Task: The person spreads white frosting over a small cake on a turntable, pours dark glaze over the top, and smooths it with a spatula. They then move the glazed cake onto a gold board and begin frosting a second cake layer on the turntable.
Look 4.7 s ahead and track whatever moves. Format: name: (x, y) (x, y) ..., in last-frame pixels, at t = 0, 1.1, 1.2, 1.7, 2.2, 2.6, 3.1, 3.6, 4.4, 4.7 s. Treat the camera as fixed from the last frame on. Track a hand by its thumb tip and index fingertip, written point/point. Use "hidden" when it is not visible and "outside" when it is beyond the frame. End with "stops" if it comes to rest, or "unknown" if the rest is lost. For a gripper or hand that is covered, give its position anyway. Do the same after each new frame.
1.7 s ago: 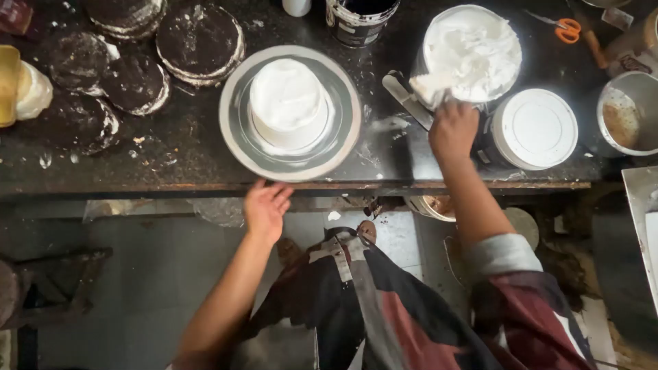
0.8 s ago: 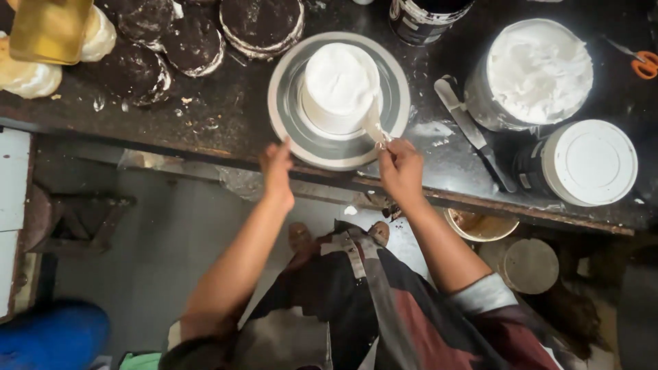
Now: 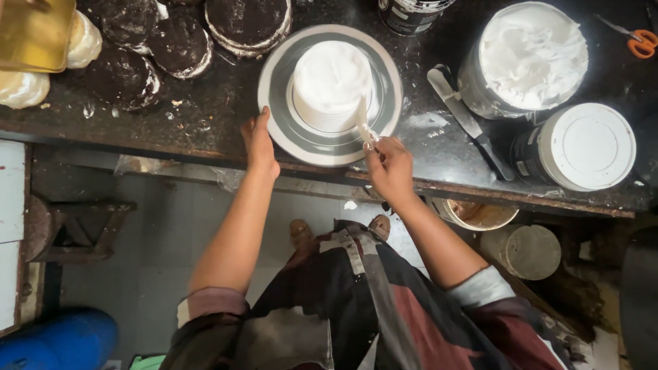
grey round cake turntable: (329, 98) (354, 135) (367, 158) (379, 221) (379, 221) (379, 221) (379, 221) (379, 221) (338, 166) (348, 171)
small white frosted cake: (332, 84) (365, 148) (385, 183) (390, 283) (390, 283) (390, 283) (390, 283) (390, 283) (342, 159) (353, 161)
white triangular icing comb: (363, 122) (459, 169) (442, 185) (421, 262) stops
long black-handled icing spatula: (470, 123) (470, 123) (470, 123) (483, 187) outside (480, 289) outside (457, 338) (400, 303) (345, 293)
left hand: (266, 110)/(256, 117) (324, 167)/(326, 176) (332, 183)/(337, 189) (378, 231)/(384, 222) (455, 306)/(455, 280) (369, 241)/(377, 232) (427, 315)/(413, 281) (419, 264)/(422, 253) (311, 209)/(314, 209) (326, 221)/(328, 222)
right hand: (369, 146)/(371, 151) (457, 164)/(456, 163) (447, 167)/(445, 161) (467, 207)/(478, 188) (598, 292)/(594, 303) (531, 197)/(529, 196) (586, 283)/(581, 271) (424, 224)/(426, 199) (445, 222)/(452, 213) (400, 220)/(404, 211)

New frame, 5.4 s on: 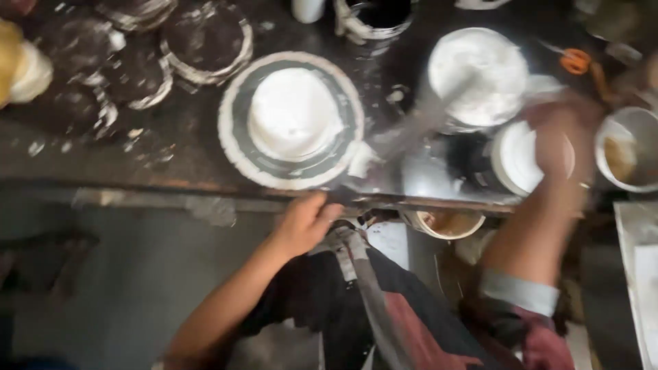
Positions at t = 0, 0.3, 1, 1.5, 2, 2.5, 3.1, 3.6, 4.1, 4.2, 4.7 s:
grey round cake turntable: (291, 121) (291, 121) (286, 113) (266, 110) (266, 110) (273, 97) (285, 106) (259, 100) (259, 100) (259, 100) (282, 112)
small white frosted cake: (293, 112) (293, 112) (288, 100) (269, 98) (269, 98) (275, 86) (286, 93) (259, 89) (259, 89) (259, 89) (284, 102)
long black-handled icing spatula: (401, 139) (390, 95) (356, 103) (323, 85) (322, 95) (361, 95) (335, 94) (409, 94) (334, 111) (350, 103) (358, 101)
left hand: (338, 204)/(324, 209) (351, 183)/(329, 164) (275, 172)/(273, 175) (328, 174)/(333, 172) (303, 169)/(303, 178) (244, 149)/(245, 146) (272, 164)/(270, 158) (364, 182)/(363, 183) (304, 178)/(302, 189) (330, 186)/(328, 183) (261, 165)/(263, 167)
right hand: (528, 132)/(533, 119) (374, 158)/(379, 128) (373, 139)/(377, 131) (328, 128)/(323, 122) (454, 144)/(454, 130) (384, 135)/(380, 126) (356, 128)/(358, 115) (380, 132)/(377, 122) (386, 152)/(392, 122) (336, 165)/(342, 125) (377, 135)/(379, 128)

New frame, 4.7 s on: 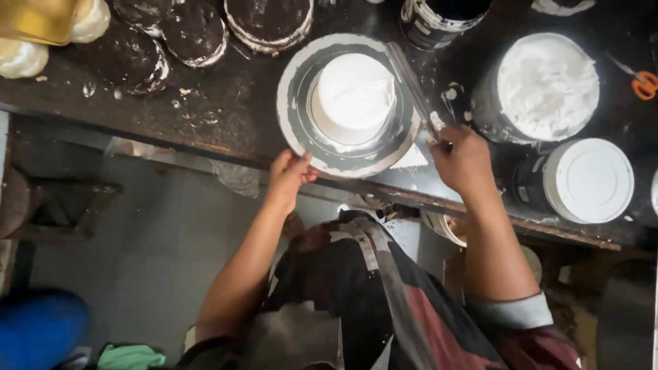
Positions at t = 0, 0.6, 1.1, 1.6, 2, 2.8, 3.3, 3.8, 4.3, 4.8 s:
grey round cake turntable: (349, 106) (336, 99) (336, 99) (332, 99) (326, 103) (324, 94) (324, 94) (339, 109) (314, 101) (323, 98)
small white frosted cake: (354, 97) (341, 89) (341, 89) (337, 87) (330, 90) (328, 82) (328, 82) (342, 100) (320, 91) (326, 89)
long black-handled icing spatula: (422, 105) (378, 91) (423, 113) (435, 95) (399, 93) (390, 124) (461, 125) (428, 108) (387, 95) (365, 98)
left hand: (308, 154)/(309, 156) (346, 191)/(351, 173) (360, 182)/(359, 193) (282, 132)/(274, 134) (287, 144)/(291, 144) (343, 191)/(347, 185) (392, 188)/(391, 174) (277, 121)/(271, 117) (273, 142)/(278, 141) (286, 142)/(290, 144)
right hand: (435, 144)/(439, 136) (379, 139)/(370, 126) (538, 145)/(572, 109) (442, 141)/(450, 136) (409, 133)/(412, 118) (393, 147)/(381, 126) (564, 142)/(598, 119) (422, 158)/(432, 146) (397, 127)/(402, 116) (381, 131)/(383, 124)

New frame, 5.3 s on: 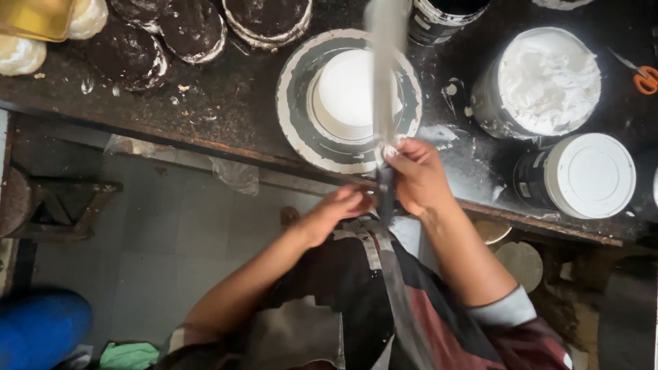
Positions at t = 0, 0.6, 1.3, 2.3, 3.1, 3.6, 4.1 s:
grey round cake turntable: (349, 102) (349, 102) (363, 110) (360, 83) (411, 57) stops
small white frosted cake: (355, 92) (355, 92) (370, 99) (365, 69) (443, 53) stops
long black-handled icing spatula: (385, 103) (433, 121) (460, 113) (374, 97) (521, 135) (575, 164) outside
left hand: (356, 194)/(370, 190) (374, 178)/(368, 196) (339, 168)/(341, 176) (318, 129)/(320, 128) (434, 202)/(428, 191) (503, 241)/(496, 214) (557, 147)/(537, 131)
right hand: (383, 160)/(377, 147) (541, 156)/(556, 138) (463, 154)/(470, 143) (397, 137)/(390, 126) (642, 192)/(656, 176) (570, 203)/(554, 155) (632, 212)/(634, 187)

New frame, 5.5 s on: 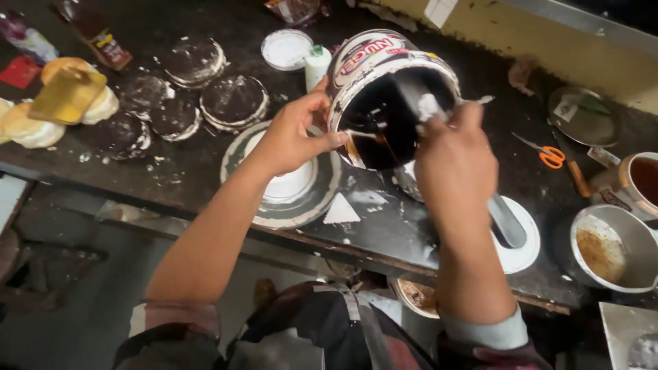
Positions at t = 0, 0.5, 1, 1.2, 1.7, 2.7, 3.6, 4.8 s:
long black-handled icing spatula: (437, 123) (349, 135) (372, 99) (355, 103) (336, 106) (319, 120) (295, 113) (473, 240)
Nugel tub of dark glaze: (391, 98) (327, 86) (306, 76) (301, 68) (294, 59) (308, 69) (241, 55) (369, 116)
left hand: (345, 139)/(335, 123) (290, 132)/(274, 122) (281, 133)/(260, 125) (277, 129)/(259, 122) (272, 128)/(250, 121) (272, 125)/(250, 116) (223, 59)/(201, 52) (375, 124)/(371, 125)
right hand: (425, 135)/(428, 136) (352, 143)/(358, 143) (370, 119)/(367, 112) (358, 131)/(358, 120) (340, 125)/(337, 116) (318, 128)/(321, 131) (313, 136)/(315, 141) (475, 263)/(470, 250)

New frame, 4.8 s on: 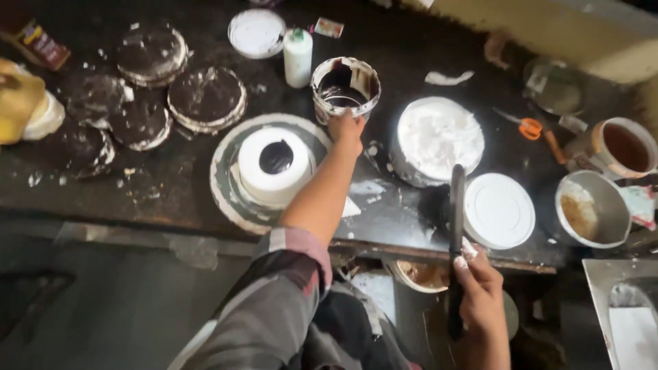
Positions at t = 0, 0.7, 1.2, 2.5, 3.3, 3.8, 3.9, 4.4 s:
long black-handled icing spatula: (456, 236) (339, 171) (313, 173) (303, 179) (298, 182) (297, 180) stops
Nugel tub of dark glaze: (344, 92) (310, 92) stops
left hand: (351, 102)/(347, 102) (236, 201)/(237, 203) (232, 218)/(229, 212) (226, 228)/(230, 224) stops
right hand: (458, 262)/(453, 247) (362, 196)/(366, 188) (341, 200)/(343, 193) (326, 199)/(331, 190) (325, 204)/(329, 197) (324, 204)/(328, 195) stops

